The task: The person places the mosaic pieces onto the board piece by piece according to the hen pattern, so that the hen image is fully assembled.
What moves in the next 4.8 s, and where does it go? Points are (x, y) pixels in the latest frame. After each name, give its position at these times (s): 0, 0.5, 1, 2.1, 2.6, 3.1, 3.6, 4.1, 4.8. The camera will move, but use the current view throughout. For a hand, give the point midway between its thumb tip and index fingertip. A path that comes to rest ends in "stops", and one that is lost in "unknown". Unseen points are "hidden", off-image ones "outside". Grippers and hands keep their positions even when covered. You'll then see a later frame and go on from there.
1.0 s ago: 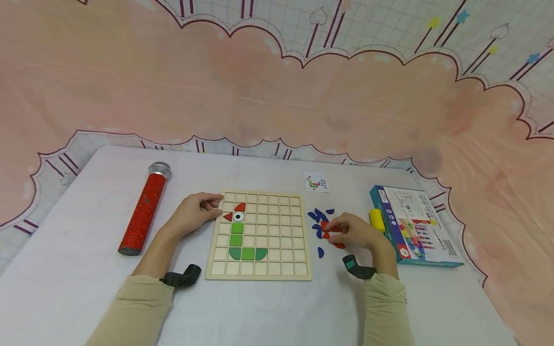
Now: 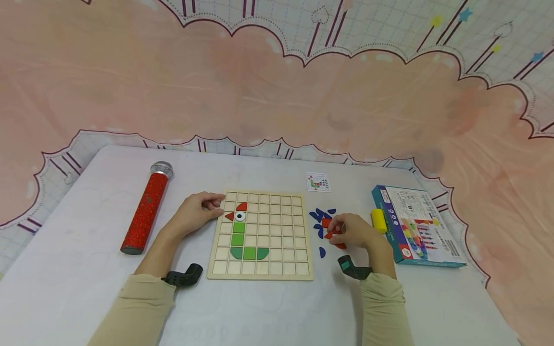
red triangle mosaic piece: (329, 235) (330, 235) (327, 233) (295, 233) (273, 242) (258, 253) (247, 267) stops
right hand: (323, 236) (324, 236) (323, 233) (290, 232) (269, 242) (253, 252) (242, 263) (240, 268) (238, 267)

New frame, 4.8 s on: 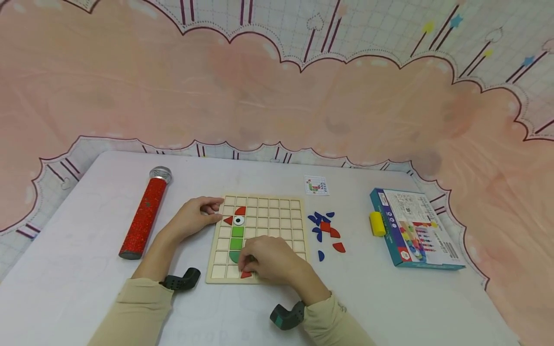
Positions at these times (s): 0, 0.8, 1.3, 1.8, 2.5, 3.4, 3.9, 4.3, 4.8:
red quarter-circle mosaic piece: (339, 248) (339, 248) (339, 248) (327, 237) (326, 237) (326, 236) (314, 229) (277, 231) (249, 242)
right hand: (236, 271) (290, 227) (327, 238) (321, 236) (321, 238) (322, 237) (310, 228) (275, 230) (247, 241)

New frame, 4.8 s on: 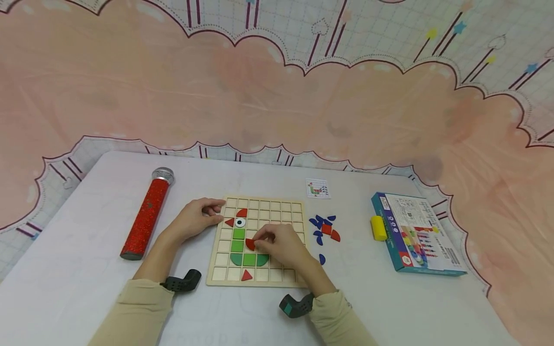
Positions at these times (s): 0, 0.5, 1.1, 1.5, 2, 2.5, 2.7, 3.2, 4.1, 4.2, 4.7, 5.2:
right hand: (249, 243) (246, 245) (245, 247) (247, 246) (252, 242) (305, 222) (316, 225) (321, 230) (321, 230) (321, 230) (322, 228) (315, 227)

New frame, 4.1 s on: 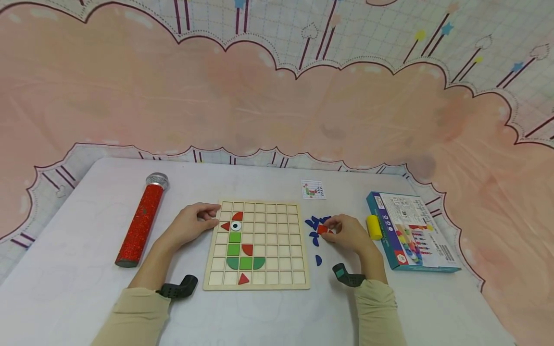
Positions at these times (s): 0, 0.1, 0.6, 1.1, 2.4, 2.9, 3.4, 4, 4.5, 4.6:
red square mosaic piece: (323, 229) (323, 229) (324, 227) (317, 226) (267, 245) (261, 248) stops
right hand: (317, 231) (317, 231) (318, 229) (311, 228) (261, 247) (255, 249) (254, 249) (257, 249) (259, 243) (267, 235)

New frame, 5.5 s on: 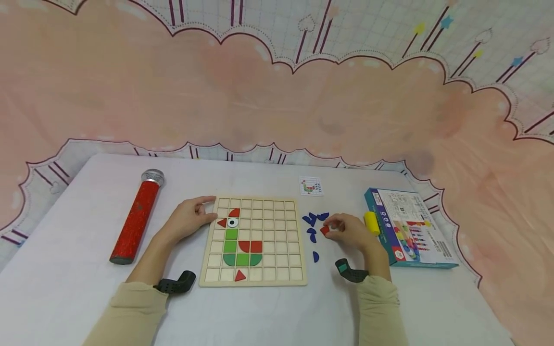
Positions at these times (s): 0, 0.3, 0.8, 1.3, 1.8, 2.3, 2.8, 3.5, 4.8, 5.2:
red quarter-circle mosaic piece: (325, 230) (327, 229) (325, 228) (322, 226) (324, 227) (325, 228) (317, 225) (270, 246) stops
right hand: (319, 230) (320, 231) (323, 226) (318, 224) (315, 227) (317, 229) (308, 226) (262, 246) (259, 249) (276, 233)

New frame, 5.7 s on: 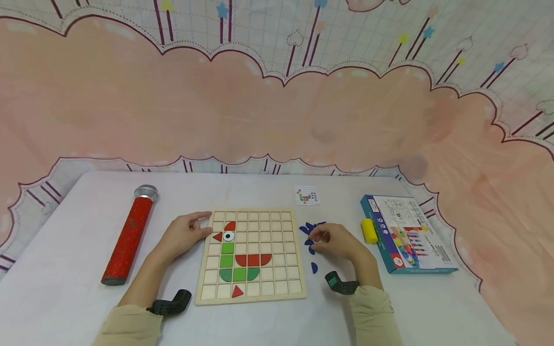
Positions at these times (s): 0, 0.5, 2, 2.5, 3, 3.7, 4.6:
blue semicircle mosaic piece: (312, 250) (311, 247) (296, 238) (270, 244) stops
right hand: (304, 244) (303, 247) (288, 240) (265, 246) (260, 247) (262, 246) (299, 243)

